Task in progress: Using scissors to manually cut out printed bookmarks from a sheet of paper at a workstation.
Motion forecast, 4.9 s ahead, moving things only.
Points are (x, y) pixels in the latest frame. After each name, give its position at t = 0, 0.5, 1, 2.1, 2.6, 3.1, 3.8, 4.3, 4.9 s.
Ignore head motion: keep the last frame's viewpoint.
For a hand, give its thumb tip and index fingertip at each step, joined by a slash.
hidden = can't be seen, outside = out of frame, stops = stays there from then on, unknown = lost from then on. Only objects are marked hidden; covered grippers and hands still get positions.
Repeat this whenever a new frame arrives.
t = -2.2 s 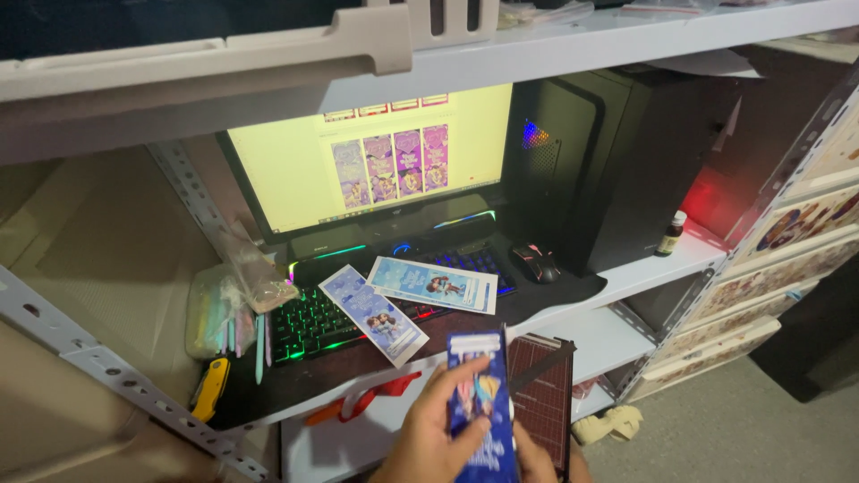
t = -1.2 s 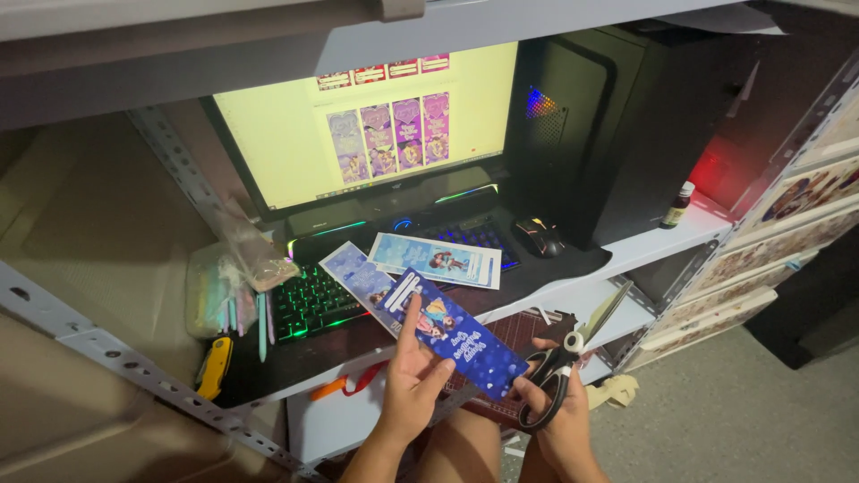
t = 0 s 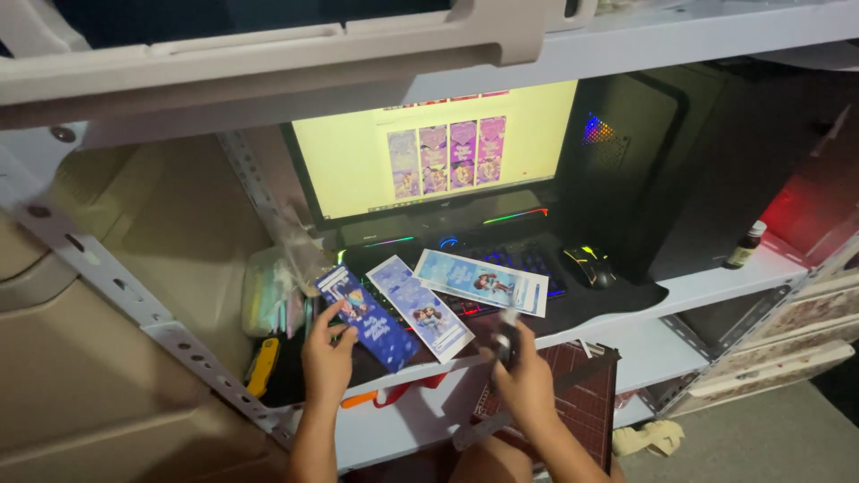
lavender bookmark with white border: (419, 309) (419, 309) (419, 309) (452, 332) (468, 349) (456, 372) stops
black and white scissors: (507, 329) (458, 305) (480, 318) (572, 383) (578, 407) (545, 449) (545, 443) stops
left hand: (352, 331)/(344, 304) (365, 342)/(351, 321) (394, 348)/(385, 337) (485, 399)/(403, 350) (502, 396)/(498, 390) (514, 397)/(508, 372) (515, 402)/(488, 369) (515, 402)/(492, 369) (516, 399)/(496, 363)
right hand: (485, 354)/(505, 325) (467, 339)/(472, 311) (459, 356)/(461, 333) (517, 415)/(535, 371) (546, 451)/(544, 393) (521, 466)/(508, 443) (518, 458)/(507, 447) stops

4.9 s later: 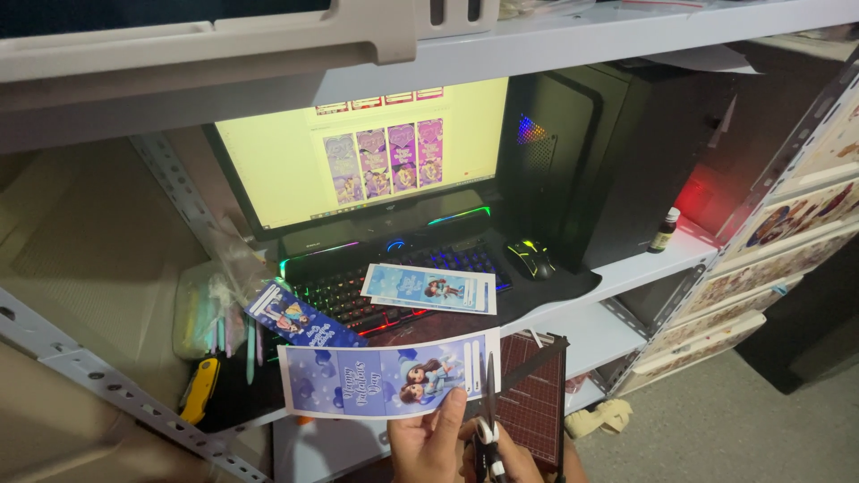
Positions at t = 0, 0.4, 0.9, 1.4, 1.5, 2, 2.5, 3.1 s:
right hand: (460, 455)/(457, 445) (481, 461)/(458, 445) (487, 464)/(458, 444) (484, 464)/(457, 442) stops

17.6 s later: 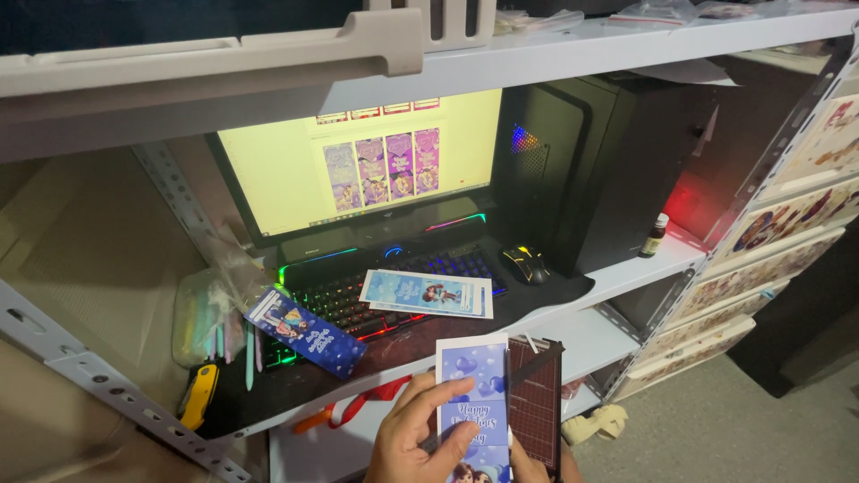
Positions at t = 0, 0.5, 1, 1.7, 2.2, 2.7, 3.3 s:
lavender bookmark with white border: (474, 420) (480, 425) (427, 406) (455, 428) (415, 339) (396, 352) (391, 376)
black and white scissors: hidden hidden hidden (600, 389) (548, 428) (524, 432) (494, 438)
left hand: (475, 424)/(474, 382) (480, 430)/(479, 389) (432, 404)/(410, 335) (439, 433)/(466, 409) (452, 380)/(452, 376) (447, 380)/(424, 338) (455, 391)/(457, 386)

